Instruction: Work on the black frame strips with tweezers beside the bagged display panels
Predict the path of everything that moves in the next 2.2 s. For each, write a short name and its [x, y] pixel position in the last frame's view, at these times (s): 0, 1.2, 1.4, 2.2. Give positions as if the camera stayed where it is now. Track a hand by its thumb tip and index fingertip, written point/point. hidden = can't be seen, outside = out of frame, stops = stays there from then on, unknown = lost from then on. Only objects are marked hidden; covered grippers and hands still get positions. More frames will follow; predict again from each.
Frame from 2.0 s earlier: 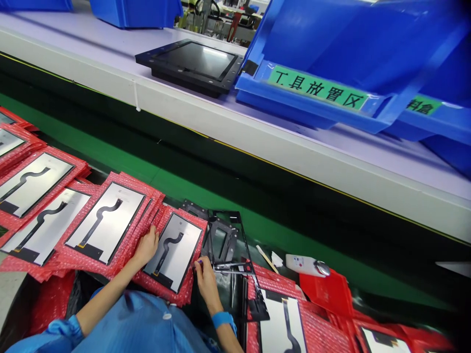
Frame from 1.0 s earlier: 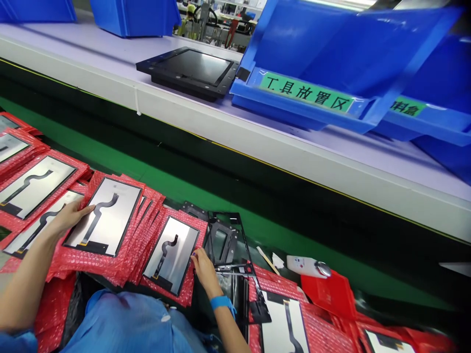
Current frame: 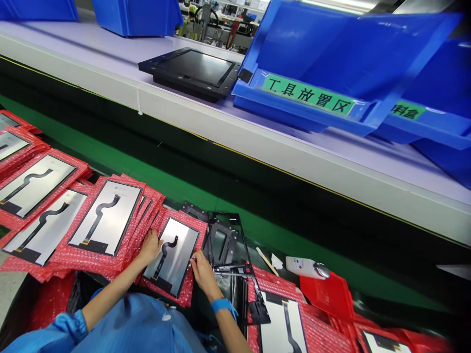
display panel on red bubble bag: [171, 256] [103, 217] [104, 218] [107, 221]
left hand: [162, 238]/[159, 234] [101, 195]/[95, 192] unknown

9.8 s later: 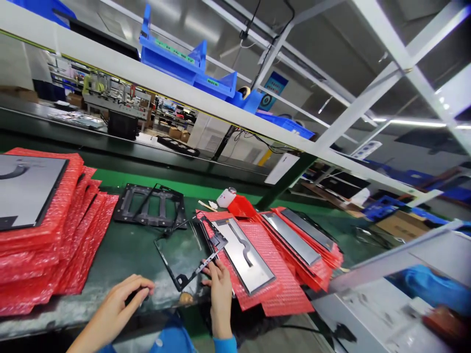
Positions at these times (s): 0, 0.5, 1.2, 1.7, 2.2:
thin black rectangular frame: [190, 253] [205, 271] [157, 283] [149, 280] [148, 277]
left hand: [147, 290]/[155, 289] [142, 292]/[148, 280] [125, 316]/[130, 296] [119, 308]/[125, 294] [121, 304]/[125, 291]
right hand: [212, 261]/[214, 260] [225, 286]/[223, 280] [202, 230]/[201, 226] [199, 233]/[197, 227] [200, 240]/[198, 239]

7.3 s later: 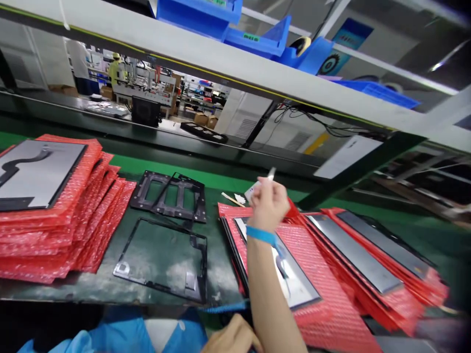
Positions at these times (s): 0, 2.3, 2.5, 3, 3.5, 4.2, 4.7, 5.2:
thin black rectangular frame: [163, 259] [163, 259] [163, 259] [168, 256] [167, 251] [173, 253] [172, 249] [170, 246]
metal tweezers: [270, 176] [243, 244] [237, 252] [213, 244] [137, 255] [149, 265] [143, 243] [144, 244]
left hand: outside [111, 259]/[123, 250] [95, 280]/[98, 261] [125, 278]/[121, 248] [126, 279]/[119, 245] [127, 307]/[133, 293] [132, 277]/[141, 260] [131, 273]/[141, 256]
right hand: [267, 178]/[263, 183] [223, 240]/[226, 238] [226, 250]/[230, 246] [214, 248]/[211, 244] [145, 250]/[142, 257] [156, 260]/[155, 269] [150, 241]/[148, 248] [149, 243]/[145, 250]

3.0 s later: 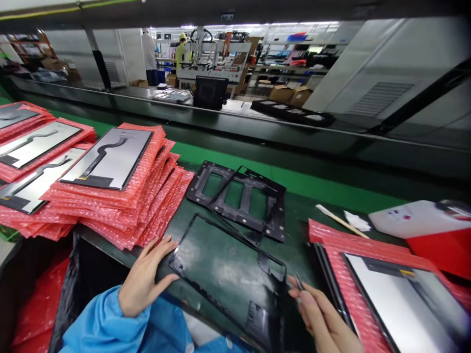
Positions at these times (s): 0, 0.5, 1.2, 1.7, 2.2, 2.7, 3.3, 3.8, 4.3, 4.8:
thin black rectangular frame: [230, 281] [228, 275] [234, 275] [234, 270] [232, 266] [233, 273] stops
metal tweezers: [299, 283] [189, 256] [201, 272] [196, 243] [196, 244] [195, 243] [195, 241] [196, 241] [195, 241] [199, 236]
left hand: [174, 273]/[174, 242] [176, 274]/[172, 238] [174, 304]/[182, 293] [182, 274]/[192, 260] [181, 271]/[193, 257] [180, 271]/[192, 260] stops
right hand: [302, 293]/[292, 280] [198, 255]/[194, 260] [209, 270]/[207, 280] [204, 245]/[201, 251] [202, 246]/[197, 251] [202, 244]/[199, 248] [203, 243]/[200, 250] [203, 242]/[199, 245] [202, 242]/[199, 249] [206, 237]/[204, 242]

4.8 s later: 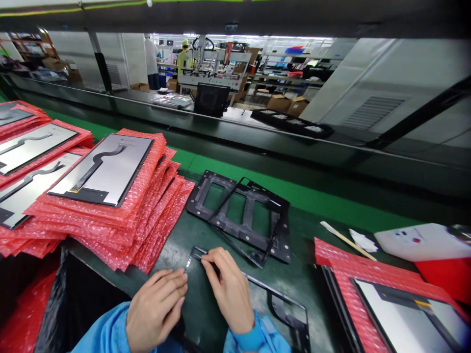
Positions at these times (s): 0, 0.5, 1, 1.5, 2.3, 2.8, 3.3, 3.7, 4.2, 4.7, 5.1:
metal tweezers: [199, 258] [209, 251] [213, 251] [207, 252] [201, 253] stops
left hand: [178, 298]/[192, 288] [178, 298]/[192, 287] [192, 264]/[194, 253] [194, 238]/[195, 245] [195, 270]/[195, 244] [194, 268]/[195, 246] stops
right hand: [207, 259]/[204, 265] [215, 256]/[212, 257] [218, 258]/[215, 258] [212, 258]/[211, 256] [207, 257]/[203, 258] stops

